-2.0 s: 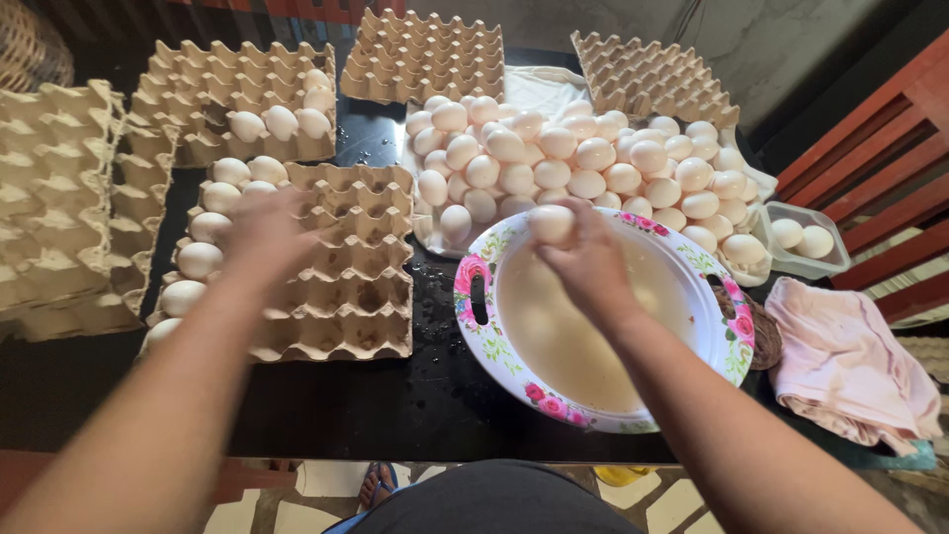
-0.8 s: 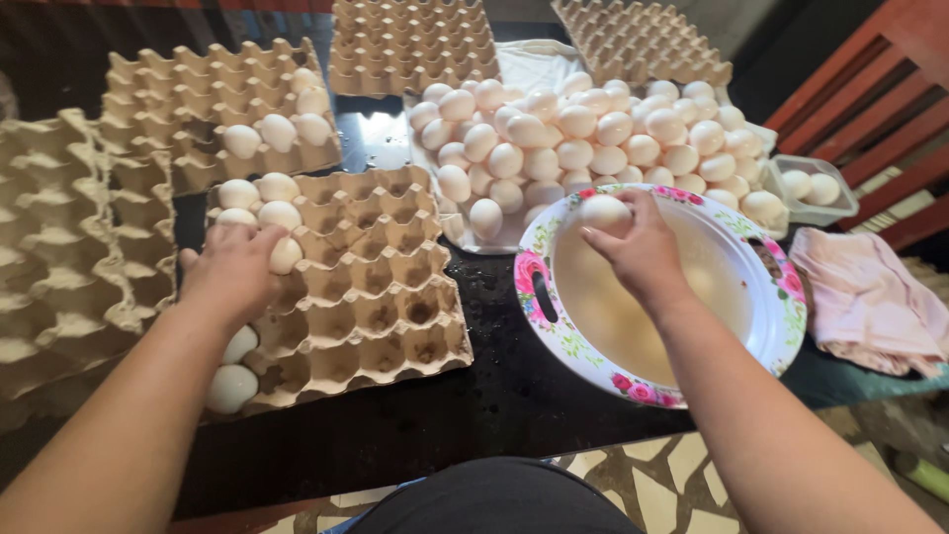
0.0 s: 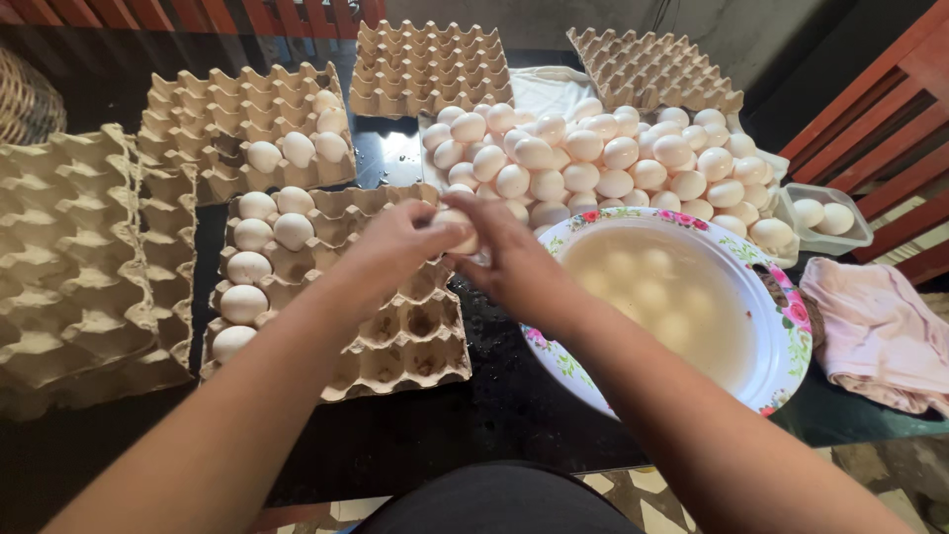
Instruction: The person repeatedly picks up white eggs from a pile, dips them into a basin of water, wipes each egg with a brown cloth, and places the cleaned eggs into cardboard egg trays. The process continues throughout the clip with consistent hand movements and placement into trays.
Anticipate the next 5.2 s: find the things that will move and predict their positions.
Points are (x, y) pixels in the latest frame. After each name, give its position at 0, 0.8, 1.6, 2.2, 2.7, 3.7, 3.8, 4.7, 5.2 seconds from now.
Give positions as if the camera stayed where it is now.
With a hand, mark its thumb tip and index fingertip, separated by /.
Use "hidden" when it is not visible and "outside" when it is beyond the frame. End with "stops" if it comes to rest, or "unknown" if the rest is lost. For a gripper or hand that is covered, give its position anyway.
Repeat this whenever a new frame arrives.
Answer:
brown cloth: hidden hidden hidden hidden (752, 311) (744, 229) (723, 221) (740, 238) (765, 218)
white egg: (454, 230) (643, 269) (669, 275) hidden hidden hidden hidden hidden hidden
white egg: (294, 230) (294, 229) (602, 271) hidden hidden hidden hidden hidden hidden
left hand: (445, 232)/(436, 224) (284, 249)/(291, 210) (560, 264)/(530, 228) (664, 309)/(654, 289) (671, 332)/(664, 309) (637, 208)/(649, 216) (641, 209)/(652, 228) (649, 216)/(661, 239) (645, 212)/(651, 227)
right hand: (459, 274)/(460, 200) (624, 281)/(651, 254) (572, 292)/(578, 254) (729, 286)/(716, 274) (732, 342)/(728, 298) (685, 214)/(666, 199) (675, 206)/(661, 198) (688, 198)/(657, 208) (701, 207)/(675, 196)

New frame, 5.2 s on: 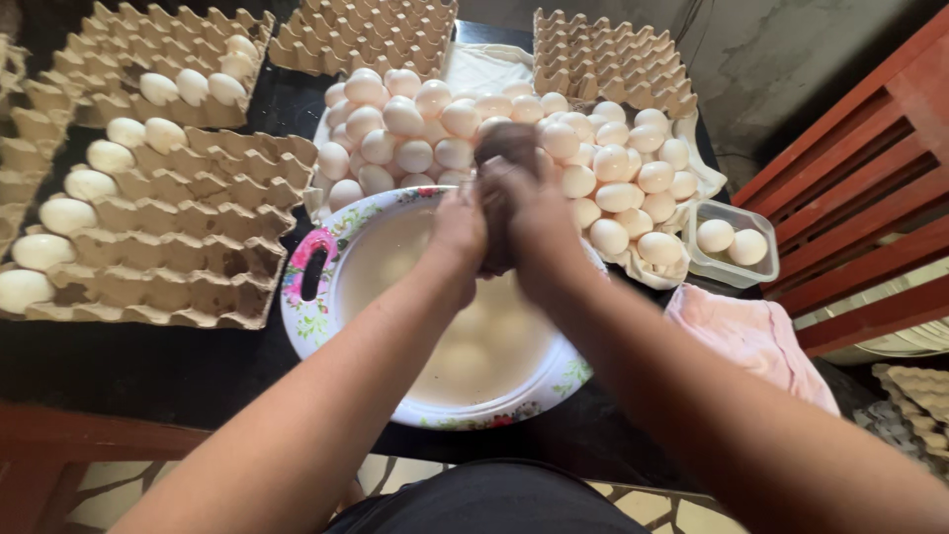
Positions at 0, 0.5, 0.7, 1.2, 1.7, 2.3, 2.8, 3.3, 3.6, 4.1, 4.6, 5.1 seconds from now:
brown cloth: (504, 175) (568, 137) (477, 200) (527, 222) (506, 201) (476, 191) (456, 197) (412, 184) (470, 196) (626, 235) (659, 246) (634, 241)
white egg: (490, 220) (486, 220) (486, 225) (485, 238) (481, 215) (442, 195) hidden hidden hidden (600, 214) (653, 234) (531, 169)
left hand: (474, 175)/(494, 195) (465, 186)/(503, 207) (473, 196)/(502, 218) (468, 198)/(496, 222) (466, 182)/(494, 202) (446, 155)/(458, 181) (433, 159)/(442, 196) (428, 186)/(446, 214) (442, 185)/(459, 198) (594, 205)/(602, 201) (640, 250)/(648, 216) (518, 194)/(523, 156)
right hand: (500, 169)/(494, 158) (579, 120)/(549, 117) (475, 192)/(475, 173) (527, 190)/(505, 196) (492, 175)/(478, 162) (468, 177)/(480, 141) (448, 176)/(466, 150) (419, 178)/(444, 154) (467, 175)/(469, 162) (640, 200)/(608, 196) (667, 205)/(636, 209) (653, 205)/(622, 207)

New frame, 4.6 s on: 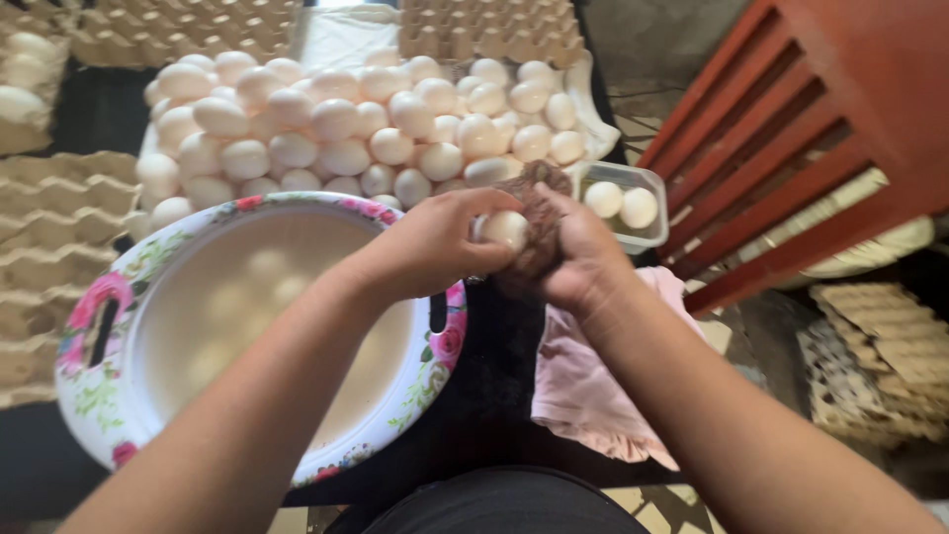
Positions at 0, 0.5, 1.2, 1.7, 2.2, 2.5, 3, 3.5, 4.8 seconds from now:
brown cloth: (534, 230) (507, 226) (509, 231) (487, 221) (382, 270) (369, 255) (286, 244) (294, 227) (320, 230)
white egg: (503, 231) (376, 159) (381, 172) (374, 166) stops
white egg: hidden hidden hidden hidden hidden (283, 239) (279, 243) (274, 248) (290, 269)
left hand: (498, 248)/(507, 202) (378, 186)/(375, 140) (384, 195)/(374, 147) (310, 278)/(289, 251) (293, 295)/(297, 268) (289, 223)/(289, 214) (251, 207)/(294, 250) (253, 199)/(297, 245) (257, 224)/(305, 248)
right hand: (534, 182)/(503, 190) (521, 182)/(489, 189) (522, 186)/(491, 193) (511, 168)/(459, 175) (393, 229)/(346, 235) (351, 224)/(333, 218) (257, 203)/(277, 195) (261, 201)/(285, 183) (305, 222)/(294, 183)

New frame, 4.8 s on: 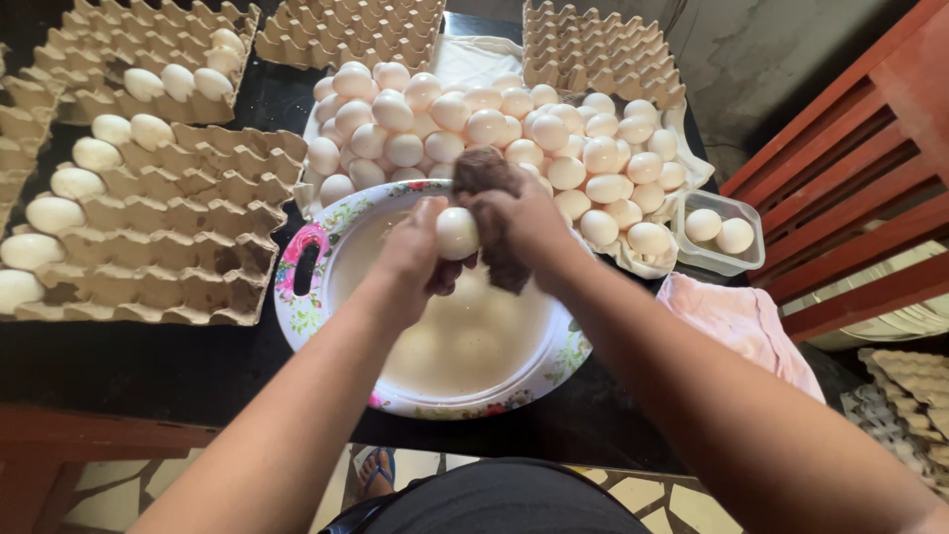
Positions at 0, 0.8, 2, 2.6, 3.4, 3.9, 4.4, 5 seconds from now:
brown cloth: (489, 205) (431, 223) (451, 224) (441, 218) (434, 223) (494, 229) (529, 249) (482, 219)
white egg: (455, 233) hidden (425, 227) (373, 206) (321, 185) (314, 184) stops
left hand: (433, 196)/(461, 222) (411, 180)/(436, 208) (414, 189)/(431, 227) (412, 174)/(431, 211) (319, 190)/(320, 166) (382, 224)/(385, 210) (428, 323)/(427, 299) (441, 190)/(467, 208)
right hand: (483, 195)/(475, 167) (441, 208)/(465, 169) (432, 199)/(449, 179) (420, 205)/(432, 181) (428, 204)/(433, 190) (513, 203)/(472, 200) (548, 223)/(497, 218) (477, 209)/(470, 206)

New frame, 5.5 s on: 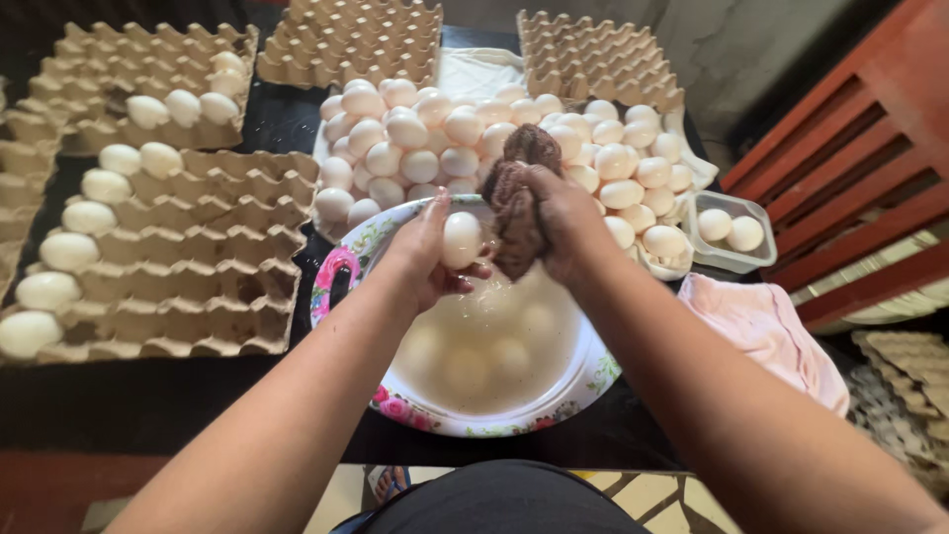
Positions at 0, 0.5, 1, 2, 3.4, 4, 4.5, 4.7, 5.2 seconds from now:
brown cloth: (519, 200) (453, 212) (391, 188) (518, 210) (502, 250) (491, 277) (553, 239) (556, 265) (579, 238)
white egg: (460, 239) hidden hidden (465, 208) (458, 233) (351, 176) stops
left hand: (446, 196)/(478, 224) (441, 198)/(464, 222) (393, 171)/(417, 205) (435, 178)/(470, 209) (464, 243)/(444, 203) (351, 198)/(352, 158) (475, 288)/(488, 254) (484, 293)/(485, 275) (434, 202)/(457, 214)
right hand: (506, 174)/(493, 177) (459, 193)/(458, 191) (394, 185)/(390, 164) (502, 166)/(479, 181) (483, 212)/(460, 230) (503, 236)/(478, 236) (600, 199)/(549, 195) (587, 218)/(547, 222) (576, 212)/(554, 215)

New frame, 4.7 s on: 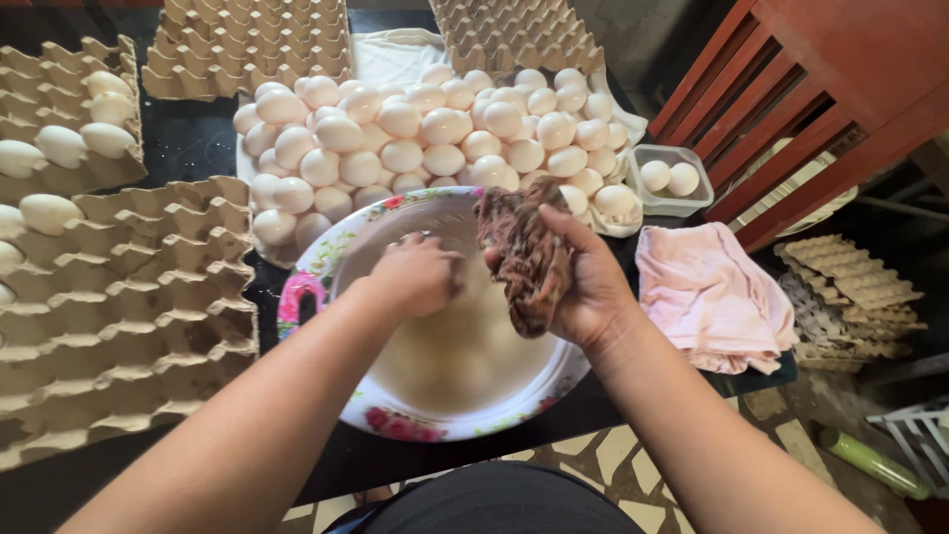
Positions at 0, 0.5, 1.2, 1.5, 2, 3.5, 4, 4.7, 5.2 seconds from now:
brown cloth: (526, 255) (545, 225) (488, 204) (415, 222) (453, 190) (424, 222) (458, 212) (445, 211) (430, 216)
white egg: hidden (413, 237) (430, 231) (422, 228) (407, 223) hidden (401, 241) (429, 232) (294, 88)
left hand: (454, 291)/(451, 272) (388, 206)/(413, 215) (397, 215)/(433, 213) (392, 198)/(422, 211) (394, 194)/(412, 214) (384, 201)/(425, 205) (374, 209)/(413, 224) (410, 202)/(425, 222) (311, 103)/(282, 83)
right hand: (550, 205)/(510, 212) (539, 200)/(516, 205) (476, 173)/(459, 170) (412, 207)/(408, 183) (446, 143)/(429, 159) (410, 206)/(408, 189) (452, 173)/(427, 193) (448, 170)/(430, 176) (457, 168)/(430, 175)

